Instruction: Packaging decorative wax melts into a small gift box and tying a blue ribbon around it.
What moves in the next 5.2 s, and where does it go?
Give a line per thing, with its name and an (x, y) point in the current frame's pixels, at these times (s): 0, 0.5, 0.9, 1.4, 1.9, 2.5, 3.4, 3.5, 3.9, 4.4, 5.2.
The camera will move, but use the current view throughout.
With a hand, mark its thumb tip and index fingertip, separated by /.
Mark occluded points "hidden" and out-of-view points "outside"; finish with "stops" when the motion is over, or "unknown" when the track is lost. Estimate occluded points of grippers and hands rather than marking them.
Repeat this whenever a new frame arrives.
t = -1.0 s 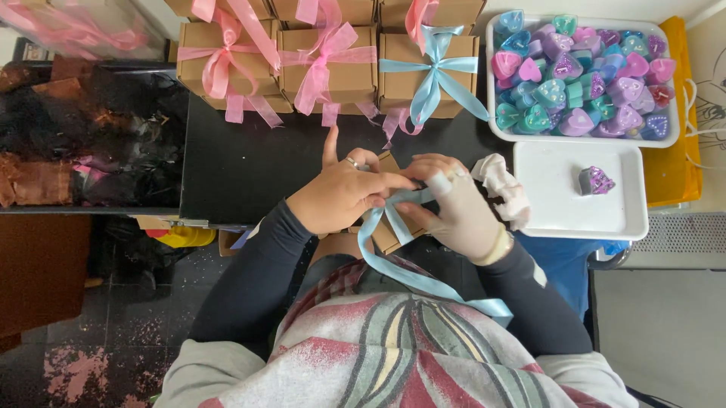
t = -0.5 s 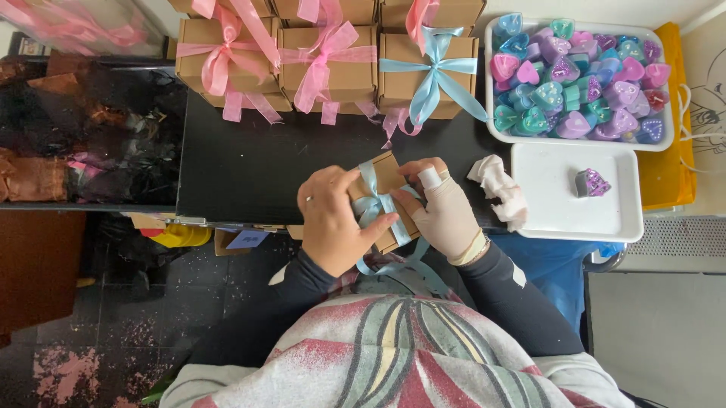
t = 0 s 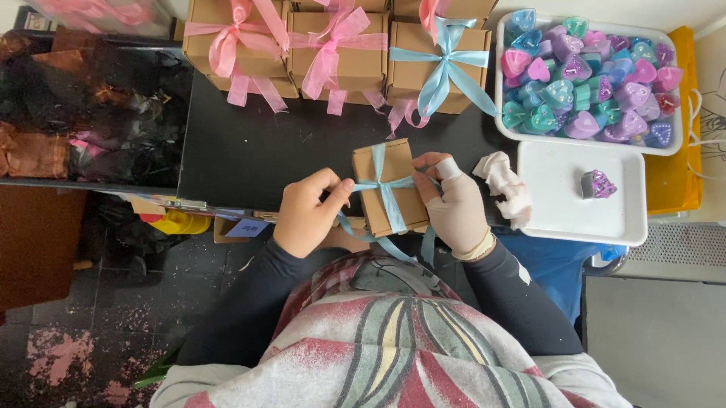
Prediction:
small brown cardboard gift box: (390, 188) (391, 190) (389, 193) (391, 190) (391, 187) (385, 193) (380, 201) (379, 200) (392, 206) (391, 204) (394, 193)
light blue satin ribbon: (382, 187) (380, 186) (378, 189) (386, 191) (390, 183) (389, 192) (378, 186) (382, 192) (388, 206) (389, 204) (386, 195)
left hand: (352, 183)/(341, 195) (345, 179)/(329, 194) (344, 201)/(330, 218) (373, 197)/(385, 196) (386, 190)/(384, 184) (377, 191)/(374, 183) (389, 192)/(392, 173) (373, 195)/(384, 182) (383, 205)/(392, 195) (386, 199)/(377, 186) (341, 192)/(324, 184)
right hand: (416, 177)/(418, 164) (421, 203)/(388, 183) (416, 195)/(381, 175) (416, 198)/(396, 187) (416, 184)/(415, 175) (440, 177)/(424, 196) (372, 222)/(385, 200) (387, 217)/(404, 195) (397, 199)/(417, 178) (389, 218)/(394, 195) (421, 187)/(428, 178)

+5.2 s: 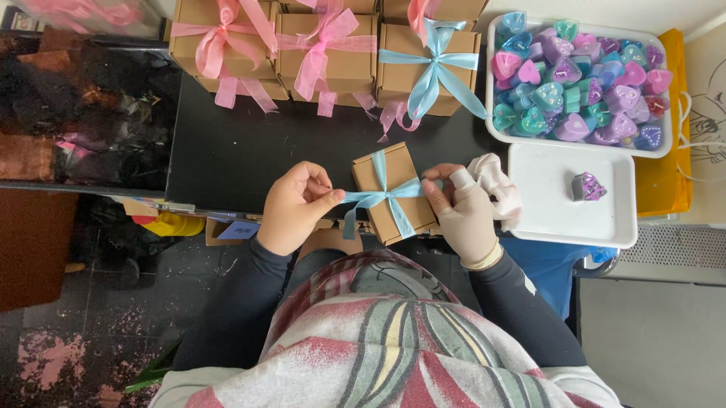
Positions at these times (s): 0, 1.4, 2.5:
small brown cardboard gift box: (394, 194) (392, 187) (376, 184)
light blue satin ribbon: (386, 196) (384, 190) (368, 185)
left hand: (342, 193)/(324, 185) (344, 185)/(345, 181) (331, 186)/(328, 181)
right hand: (422, 188)/(428, 179) (442, 185)/(447, 187) (432, 168)/(429, 185)

